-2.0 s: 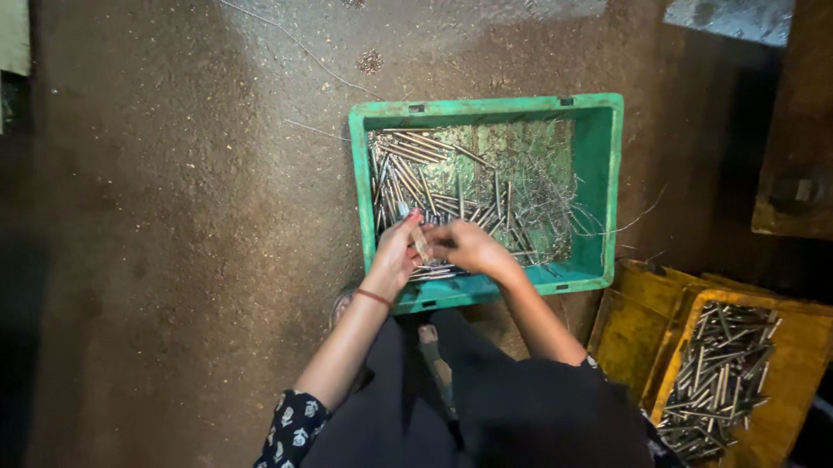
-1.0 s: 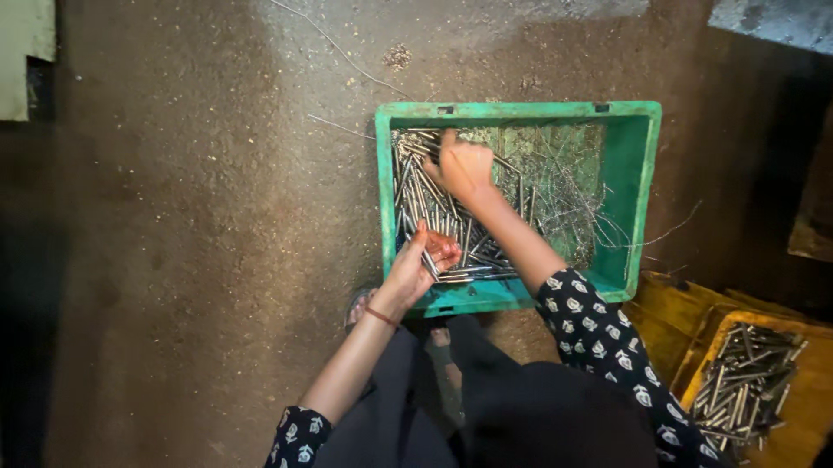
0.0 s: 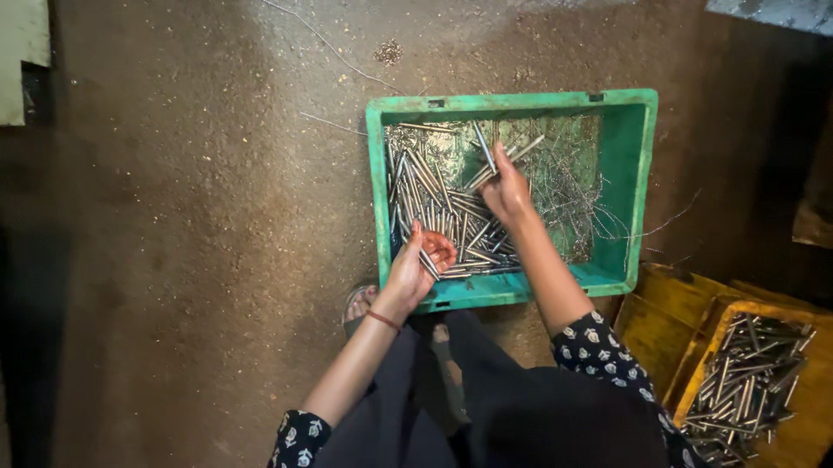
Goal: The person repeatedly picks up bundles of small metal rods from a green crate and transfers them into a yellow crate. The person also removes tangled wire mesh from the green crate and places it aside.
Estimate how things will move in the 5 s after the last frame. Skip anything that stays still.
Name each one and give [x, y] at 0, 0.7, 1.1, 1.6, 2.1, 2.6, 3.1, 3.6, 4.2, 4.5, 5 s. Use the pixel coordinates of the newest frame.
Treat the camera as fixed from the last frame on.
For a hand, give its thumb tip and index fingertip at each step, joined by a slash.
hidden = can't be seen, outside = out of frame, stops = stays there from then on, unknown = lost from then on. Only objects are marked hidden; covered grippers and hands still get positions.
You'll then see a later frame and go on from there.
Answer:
bundle of metal rods: [427, 263] [421, 251] [406, 242] [398, 247] [403, 244] [428, 245] [425, 252] [369, 226] [374, 243] [383, 246] [381, 249]
small bunch of metal rods: [497, 161] [506, 243] [492, 174] [467, 148] [488, 219] [451, 228] hidden hidden hidden hidden hidden
left hand: [413, 223]/[441, 243] [409, 220]/[441, 238] [400, 220]/[420, 223] [391, 225]/[414, 230] [405, 223]/[425, 221] [412, 217]/[433, 210] [440, 232]/[448, 236] [364, 191]/[369, 217] [372, 209]/[375, 232] [383, 213]/[384, 233] [382, 217]/[382, 235]
right hand: [498, 133]/[471, 144] [488, 247]/[484, 244] [475, 162]/[477, 166] [462, 157]/[477, 153] [473, 215]/[474, 218] [450, 247]/[449, 230] [439, 215]/[412, 218] [454, 228]/[471, 229] [439, 236]/[455, 231] [432, 238]/[446, 224] [417, 253]/[429, 220]

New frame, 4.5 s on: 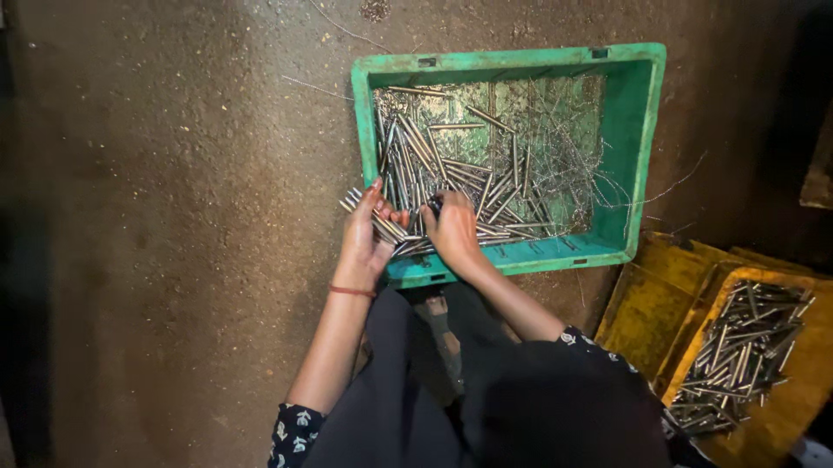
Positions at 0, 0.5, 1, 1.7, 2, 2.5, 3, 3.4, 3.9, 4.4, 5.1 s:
handful of metal rods: [432, 208] [419, 209] [453, 199] [476, 225] [479, 231] [494, 176] [492, 189] [502, 207] [504, 199] [501, 194] [513, 211]
right hand: [425, 209]/[439, 194] [410, 225]/[422, 191] [435, 203]/[429, 180] [462, 235]/[458, 219] [469, 219]/[464, 221] [474, 186]/[479, 180] [475, 195]/[481, 188] [514, 185]/[504, 183] [519, 176]/[508, 162] [508, 172]/[500, 167] [520, 188]/[514, 186]

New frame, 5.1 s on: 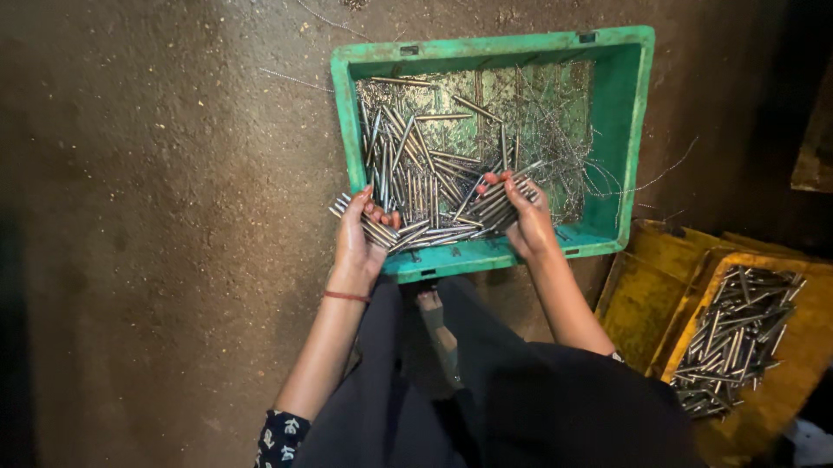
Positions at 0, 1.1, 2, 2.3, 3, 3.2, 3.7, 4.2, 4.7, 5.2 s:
bundle of metal rods: [363, 221] [381, 226] [371, 212] [374, 208] [367, 205] [383, 216] [410, 229] [403, 217] [408, 206] [292, 211]
handful of metal rods: [502, 202] [473, 114] hidden hidden hidden hidden hidden hidden hidden hidden
left hand: [365, 190]/[364, 211] [389, 200]/[397, 210] [364, 188]/[363, 191] [367, 182]/[364, 183] [338, 201]/[355, 181] [368, 196]/[369, 189] [433, 222]/[428, 217] [401, 200]/[412, 191] [431, 195]/[422, 186] [288, 188]/[284, 192]
right hand: [510, 178]/[503, 175] [453, 121]/[452, 111] [471, 200]/[462, 193] [431, 201]/[410, 198] [410, 225]/[411, 211] [405, 232]/[413, 218] [425, 184]/[417, 177] [436, 190]/[431, 182] [465, 185]/[422, 179] [399, 184]/[380, 178]

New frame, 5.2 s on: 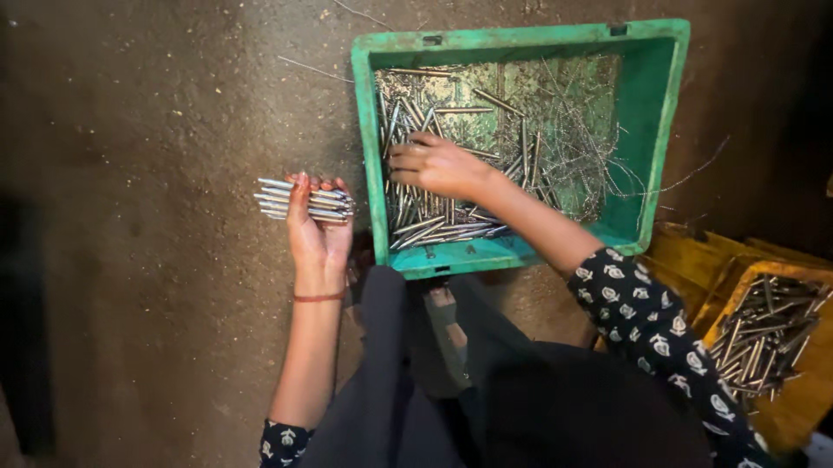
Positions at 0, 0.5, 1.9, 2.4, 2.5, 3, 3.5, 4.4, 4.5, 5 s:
bundle of metal rods: [305, 202] [325, 206] [345, 205] [346, 208] [347, 208] [353, 210] [363, 213] [409, 212] [408, 212] [401, 216]
handful of metal rods: [410, 162] [412, 167] [508, 154] [496, 199] [498, 209] [506, 193] [499, 189] [478, 127] [473, 121] [494, 118]
left hand: [301, 178]/[297, 182] [324, 183]/[320, 186] [347, 178]/[343, 184] [346, 182]/[343, 188] [348, 185]/[344, 190] [355, 187]/[354, 190] [369, 193]/[366, 192] [427, 208]/[427, 194] [426, 210]/[425, 195] [416, 210]/[415, 192]
right hand: [413, 177]/[394, 171] [418, 187]/[407, 180] [498, 140]/[490, 127] [481, 208]/[481, 204] [482, 210]/[480, 212] [489, 196]/[483, 191] [484, 193]/[479, 193] [475, 130]/[469, 119] [462, 117]/[470, 97] [494, 94]/[493, 97]

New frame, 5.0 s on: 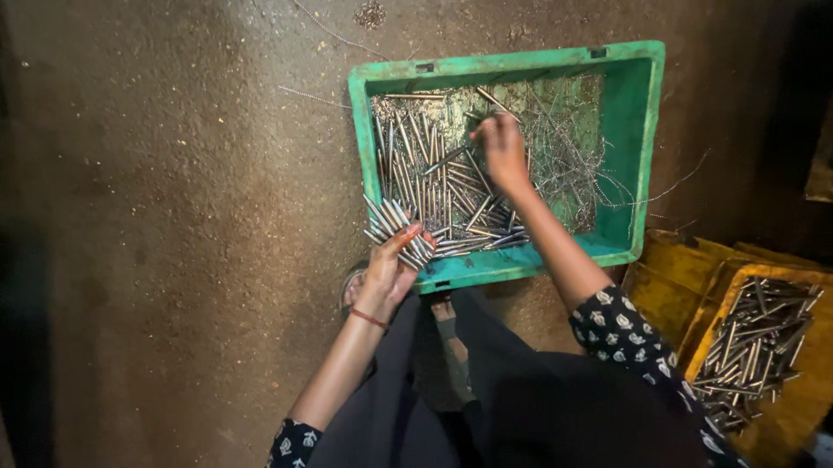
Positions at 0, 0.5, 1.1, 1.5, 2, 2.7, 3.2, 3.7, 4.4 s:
bundle of metal rods: [398, 233] [398, 231] [400, 234] [399, 233] [398, 231] [403, 230] [504, 187] [706, 348] hidden
handful of metal rods: [484, 137] [458, 167] [449, 155] [476, 156] [510, 165] [497, 223] [617, 292] [694, 387] hidden
left hand: [412, 226]/[411, 210] [410, 225]/[412, 210] [412, 226]/[414, 214] [411, 223]/[414, 217] [406, 220]/[413, 220] [416, 221]/[422, 217] [511, 220]/[494, 206] [708, 379]/[703, 326] [433, 166]/[440, 163]
right hand: [483, 114]/[482, 116] [449, 166]/[449, 151] [426, 161]/[452, 163] [467, 139]/[463, 142] [513, 146]/[501, 149] [479, 230]/[479, 228] [617, 280]/[612, 277] [736, 405]/[696, 367] [533, 229]/[532, 216]

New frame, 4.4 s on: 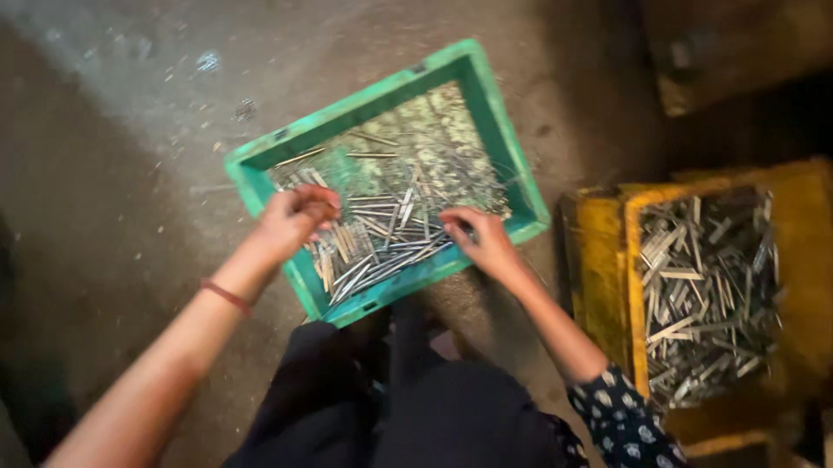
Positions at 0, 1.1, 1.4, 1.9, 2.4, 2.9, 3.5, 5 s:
small bundle of metal rods: hidden [365, 172] [362, 270] [369, 275] [354, 250] [360, 267] [359, 259] [351, 269]
left hand: [327, 206]/[336, 202] [325, 228]/[337, 218] [345, 230]/[345, 225] [356, 232]/[359, 232] [326, 227]/[352, 227] [325, 233]/[352, 248] [329, 231]/[348, 239] [345, 234]/[355, 237]
right hand: [449, 228]/[444, 217] [357, 180]/[358, 172] [311, 179]/[331, 174] [328, 169]/[332, 162] [351, 248]/[369, 240] [306, 184]/[322, 185] [316, 198]/[334, 196] [396, 185]/[402, 184]

